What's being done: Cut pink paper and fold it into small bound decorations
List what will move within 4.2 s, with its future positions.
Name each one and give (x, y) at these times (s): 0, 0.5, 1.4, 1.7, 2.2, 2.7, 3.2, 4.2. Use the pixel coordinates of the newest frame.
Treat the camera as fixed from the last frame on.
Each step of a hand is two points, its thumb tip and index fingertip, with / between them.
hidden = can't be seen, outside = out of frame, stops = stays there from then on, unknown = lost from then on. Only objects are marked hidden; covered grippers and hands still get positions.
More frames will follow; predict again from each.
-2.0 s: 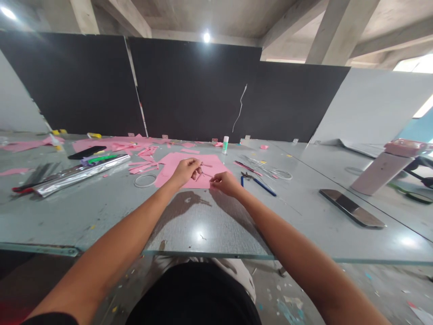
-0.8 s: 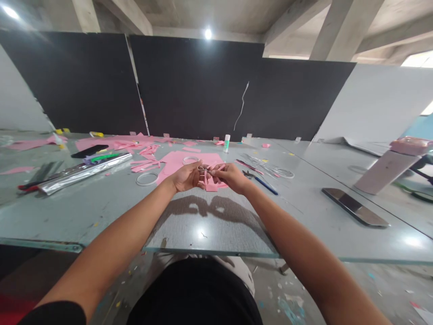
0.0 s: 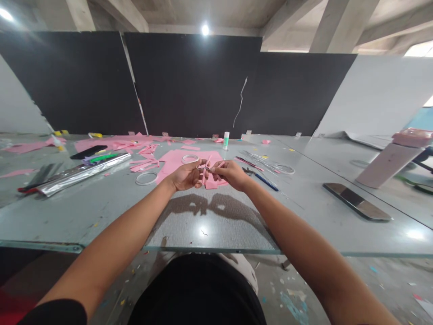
left hand: (205, 159)/(208, 166) (205, 160)/(202, 162) (208, 165)/(207, 168) (209, 166)/(207, 168) (210, 168)/(209, 169) (212, 168)/(210, 170) (211, 167)/(209, 170) (214, 170)/(212, 172)
right hand: (210, 171)/(214, 176) (210, 172)/(208, 171) (217, 161)/(216, 162) (217, 164)/(216, 167) (222, 166)/(219, 168) (209, 169)/(213, 177) (209, 171)/(209, 172) (208, 174)/(209, 175)

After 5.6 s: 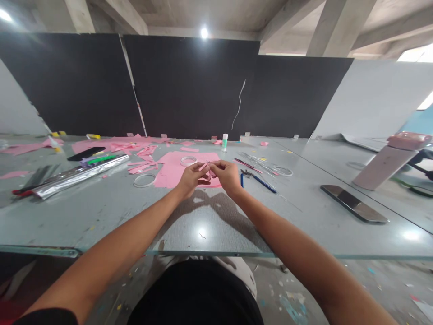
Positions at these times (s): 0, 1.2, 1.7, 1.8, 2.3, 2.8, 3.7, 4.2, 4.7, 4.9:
pink rolled-paper stick frame: (205, 169) (203, 173) (194, 172) (193, 173) (196, 175) (194, 177) (189, 189) (184, 191) stops
white wire ring: (145, 181) (145, 181) (145, 181) (145, 181) (145, 181) (145, 181) (145, 181) (145, 181) (163, 173) (173, 169)
small folded pink paper piece: (210, 172) (210, 172) (205, 171) (204, 171) (205, 173) (204, 177) (211, 190) (195, 189) stops
left hand: (211, 167)/(209, 168) (212, 166)/(209, 171) (206, 163)/(203, 168) (207, 163)/(203, 168) (207, 164)/(202, 170) (208, 167)/(204, 172) (197, 178)/(193, 180) (180, 166)/(183, 160) unknown
right hand: (209, 164)/(208, 168) (208, 168)/(209, 170) (203, 171)/(206, 175) (203, 172)/(206, 175) (202, 171)/(205, 178) (205, 171)/(206, 175) (209, 187)/(213, 188) (212, 180)/(211, 182) (210, 173)/(206, 172) (208, 168)/(203, 161)

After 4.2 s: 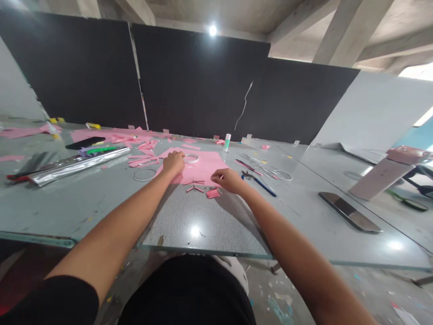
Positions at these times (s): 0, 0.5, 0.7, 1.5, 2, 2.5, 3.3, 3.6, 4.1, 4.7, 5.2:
white wire ring: (144, 174) (165, 168) (176, 165) (206, 160) (208, 156) (209, 160) (198, 164) (204, 165) (196, 160) stops
right hand: (213, 179)/(211, 181) (211, 171)/(207, 170) (210, 167)/(206, 159) (209, 168)/(211, 155) (208, 168)/(213, 149) (213, 165)/(216, 153) (210, 168)/(208, 167) (210, 167)/(208, 165) (210, 167)/(209, 164) (209, 167)/(208, 164) (210, 163)/(210, 168)

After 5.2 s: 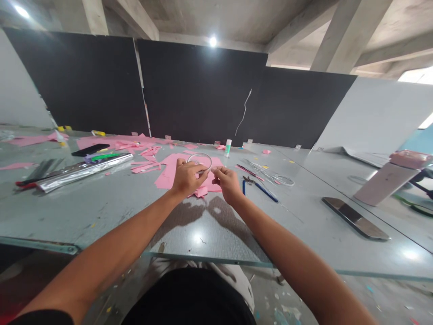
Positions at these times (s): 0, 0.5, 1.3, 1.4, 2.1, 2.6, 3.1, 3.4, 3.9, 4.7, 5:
white wire ring: (200, 164) (179, 174) stops
small folded pink paper piece: (201, 191) (201, 191) (222, 206) (224, 208) (223, 207) (224, 206) (225, 204) (224, 203) (220, 184) (207, 169) (202, 165)
left hand: (208, 170)/(207, 172) (185, 174)/(185, 173) (221, 204)/(217, 207) (222, 207)/(218, 208) (222, 207)/(221, 206) (223, 207)/(220, 206) (225, 205)/(220, 205) (226, 205)/(220, 206) (219, 187)/(215, 186) (210, 173)/(206, 178) (208, 171)/(205, 176)
right hand: (211, 169)/(211, 173) (206, 190)/(202, 174) (225, 203)/(222, 206) (225, 204)/(221, 206) (229, 210)/(226, 210) (227, 207)/(224, 204) (225, 209)/(230, 199) (225, 209)/(226, 198) (221, 189)/(222, 196) (211, 170)/(212, 168) (211, 172)/(207, 173)

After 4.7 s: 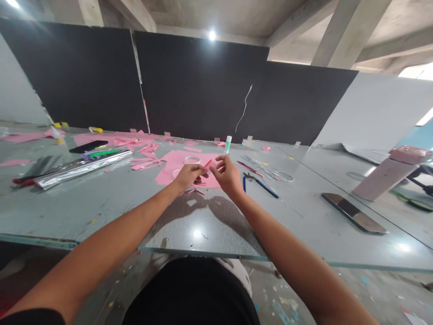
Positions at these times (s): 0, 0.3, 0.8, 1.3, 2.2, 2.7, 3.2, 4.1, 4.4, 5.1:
right hand: (211, 167)/(213, 164) (211, 168)/(207, 169) (210, 170)/(207, 173) (212, 171)/(207, 173) (211, 173)/(207, 174) (210, 173)/(206, 174) (211, 172)/(207, 175) (212, 173)/(209, 176) (210, 170)/(207, 171) (212, 172)/(212, 174)

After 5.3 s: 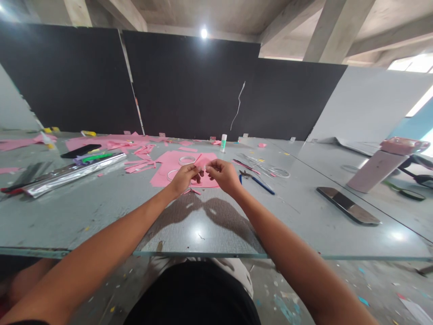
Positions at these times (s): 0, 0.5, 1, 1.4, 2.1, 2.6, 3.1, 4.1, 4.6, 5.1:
small folded pink paper piece: (199, 162) (200, 167) (200, 165) (200, 164) (201, 160) (203, 167) (203, 170) stops
right hand: (208, 168)/(207, 169) (207, 170)/(212, 176) (209, 169)/(214, 175) (209, 168)/(214, 175) (210, 165)/(209, 164) (205, 172)/(202, 174) (207, 174)/(205, 179) stops

